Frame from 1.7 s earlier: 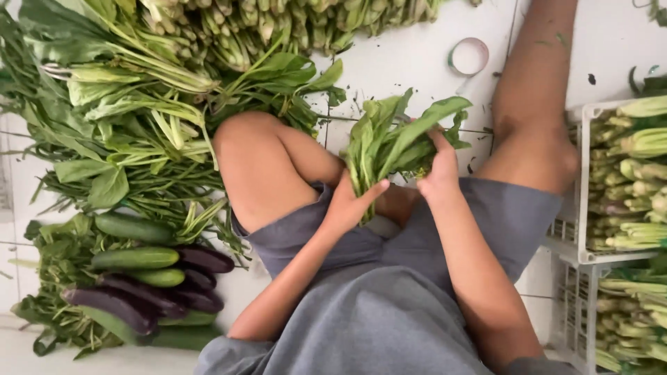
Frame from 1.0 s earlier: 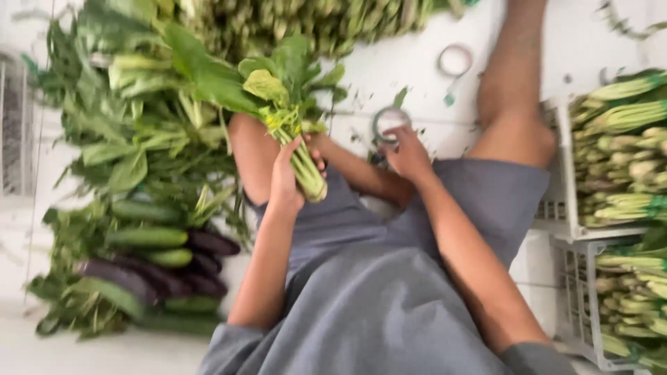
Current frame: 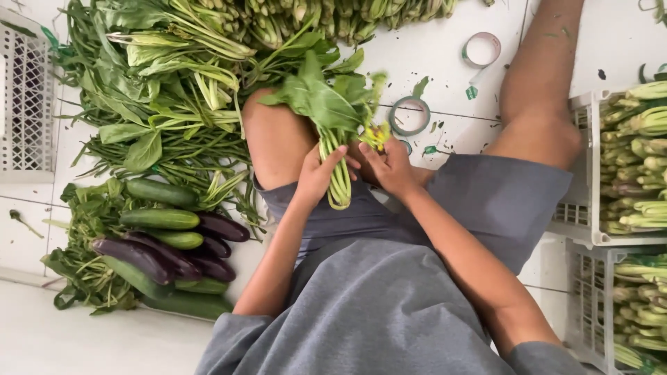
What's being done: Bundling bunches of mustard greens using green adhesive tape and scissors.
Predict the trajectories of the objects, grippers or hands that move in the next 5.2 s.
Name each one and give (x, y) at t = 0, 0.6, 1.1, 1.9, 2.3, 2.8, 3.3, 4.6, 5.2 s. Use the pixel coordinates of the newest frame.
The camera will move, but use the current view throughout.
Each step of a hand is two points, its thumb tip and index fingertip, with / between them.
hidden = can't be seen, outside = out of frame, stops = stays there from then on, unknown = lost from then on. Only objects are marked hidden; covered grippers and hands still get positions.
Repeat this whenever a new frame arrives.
bunch of mustard greens: (328, 120) (345, 119) (272, 99) (280, 116) stops
roll of green printed tape: (410, 116) (410, 116) (410, 116) (410, 112) (415, 166) (407, 143) (411, 154) (411, 161) (395, 157)
left hand: (340, 149)/(342, 147) (355, 159)/(348, 138) (321, 136)/(273, 108) (381, 164)/(379, 153) (407, 194)/(392, 134) (394, 165)/(381, 133) (402, 183)/(387, 136) (397, 186)/(389, 141) (381, 160)/(383, 136)
right hand: (363, 144)/(374, 156) (384, 126)/(378, 134) (376, 145)/(370, 137) (410, 126)/(411, 123) (442, 156)/(432, 145) (436, 136)/(422, 121) (429, 138)/(421, 129) (444, 130)/(412, 142) (409, 145)/(403, 138)

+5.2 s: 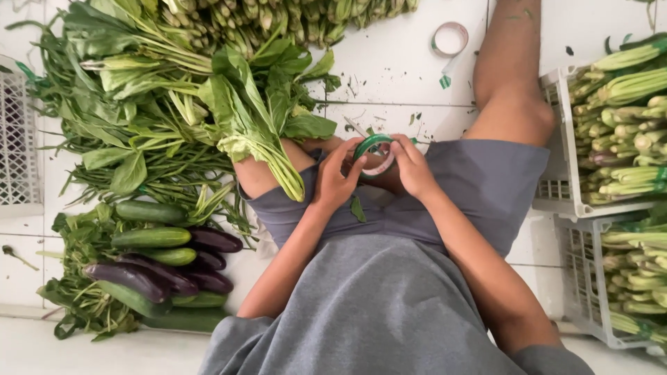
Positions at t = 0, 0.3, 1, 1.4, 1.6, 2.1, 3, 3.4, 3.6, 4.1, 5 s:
left hand: (363, 159)/(361, 135) (370, 159)/(363, 136) (362, 155)/(360, 141) (359, 152)/(356, 147) (354, 153)/(353, 135) (352, 153)/(349, 131) (366, 165)/(349, 124) (362, 160)/(352, 127) (363, 161)/(352, 132) (352, 149)/(354, 146) (366, 164)/(367, 154)
right hand: (389, 142)/(383, 136) (376, 148)/(380, 134) (399, 140)/(386, 135) (384, 150)/(378, 144) (392, 144)/(381, 137) (393, 147)/(384, 126) (395, 151)/(390, 119) (388, 147)/(387, 124) (388, 146)/(389, 130) (388, 150)/(390, 138) (387, 144)/(392, 131)

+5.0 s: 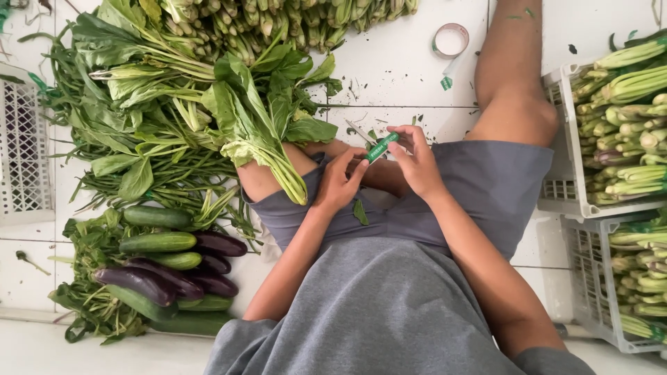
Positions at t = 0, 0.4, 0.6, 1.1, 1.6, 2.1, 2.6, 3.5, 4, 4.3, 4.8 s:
roll of green printed tape: (381, 148) (384, 143) (381, 149) (379, 150) (369, 145) (383, 143) (384, 142) (372, 141) (371, 145) (371, 147) (369, 157)
left hand: (368, 163)/(370, 153) (371, 162)/(372, 152) (371, 163)/(370, 153) (388, 179)/(362, 136) (371, 162)/(354, 150) (362, 153)/(361, 165) (355, 151)/(361, 141) (376, 158)/(358, 130) (372, 156)/(365, 137) (350, 149)/(364, 141) (342, 141)/(373, 160)
right hand: (389, 143)/(394, 130) (373, 155)/(391, 127) (389, 144)/(391, 132) (400, 144)/(393, 125) (384, 155)/(382, 125) (411, 132)/(389, 133) (409, 141)/(395, 133) (382, 151)/(393, 132) (393, 142)/(395, 136) (389, 140)/(395, 137) (386, 153)/(372, 134)

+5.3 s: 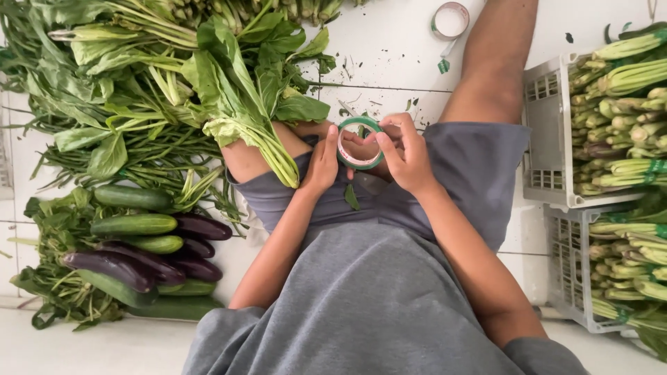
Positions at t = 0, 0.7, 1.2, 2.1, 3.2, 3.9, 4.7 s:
bunch of mustard greens: (247, 103) (247, 103) (247, 103) (247, 103) (247, 103) (250, 111) (263, 105)
roll of green printed tape: (361, 143) (362, 148) (361, 145) (358, 142) (379, 136) (383, 155) (369, 162)
left hand: (332, 126)/(364, 145) (340, 130)/(357, 153) (340, 129)/(350, 157) (332, 126)/(347, 153) (308, 166)/(310, 171) (266, 163)/(286, 139) (293, 158)/(277, 144)
right hand: (378, 134)/(380, 126) (372, 132)/(383, 135) (372, 129)/(380, 130) (383, 122)/(377, 126) (393, 131)/(411, 114) (387, 145)/(398, 110) (375, 161)/(370, 126)

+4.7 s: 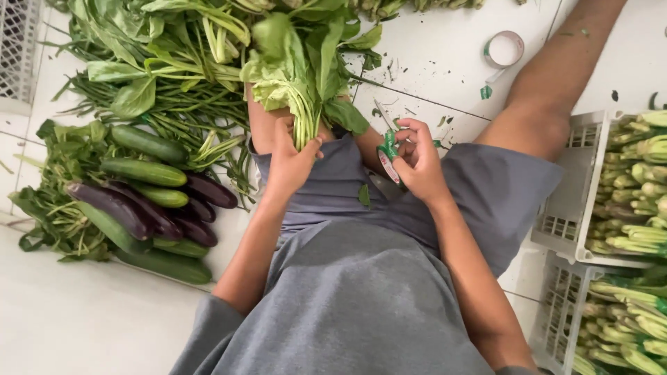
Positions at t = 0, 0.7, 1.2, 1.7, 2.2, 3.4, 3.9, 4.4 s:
bunch of mustard greens: (297, 81) (375, 63) (393, 73) (406, 82) (407, 83) (391, 76) (395, 84) (396, 85)
roll of green printed tape: (390, 159) (399, 135) (393, 136) (392, 139) (394, 139) (416, 140) stops
left hand: (316, 140)/(302, 123) (378, 103)/(361, 89) (367, 109)/(373, 101) (384, 121)/(380, 121) (383, 119)/(380, 129) (358, 97)/(363, 104) (364, 98)/(365, 97) (366, 99)/(370, 96)
right hand: (396, 159)/(399, 123) (407, 147)/(412, 117) (400, 145)/(398, 120) (399, 144)/(396, 122) (400, 144)/(396, 117) (401, 135)/(413, 131) (409, 132)/(414, 131) (406, 136)/(403, 129)

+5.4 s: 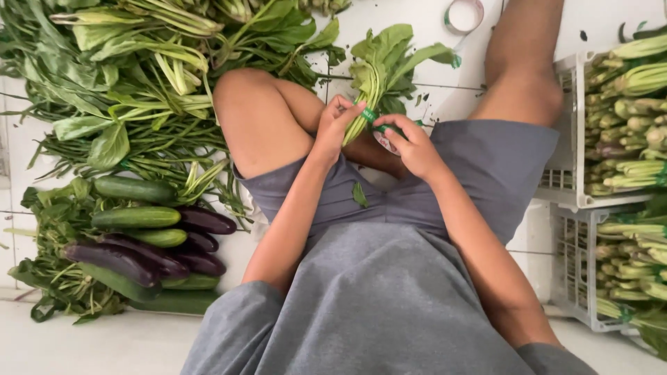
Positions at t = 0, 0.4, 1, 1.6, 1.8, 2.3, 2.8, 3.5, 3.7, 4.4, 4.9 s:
bunch of mustard greens: (377, 85) (377, 85) (384, 71) (387, 61) (385, 59) (389, 59) (399, 50) (402, 52) (402, 53) (405, 44) (402, 42)
roll of green printed tape: (390, 138) (389, 136) (384, 113) (397, 100) (396, 98) (402, 82) (397, 86) (391, 91) (391, 95) (402, 86) (426, 94)
left hand: (360, 102)/(350, 108) (363, 102)/(353, 108) (372, 90)/(365, 96) (357, 89)/(359, 95) (353, 91)/(356, 98) (363, 91)/(365, 96) (383, 95)/(380, 91) (386, 101)/(388, 77) (390, 101)/(389, 86) (406, 93)/(408, 77) (384, 77)/(391, 72)
right hand: (388, 131)/(375, 124) (391, 129)/(378, 122) (380, 111)/(382, 110) (384, 103)/(388, 93) (395, 96)/(392, 87) (406, 90)/(395, 80) (395, 98)/(399, 89) (407, 99)/(411, 96) (415, 97)/(415, 92) (414, 95)/(411, 89) (433, 76)/(414, 83)

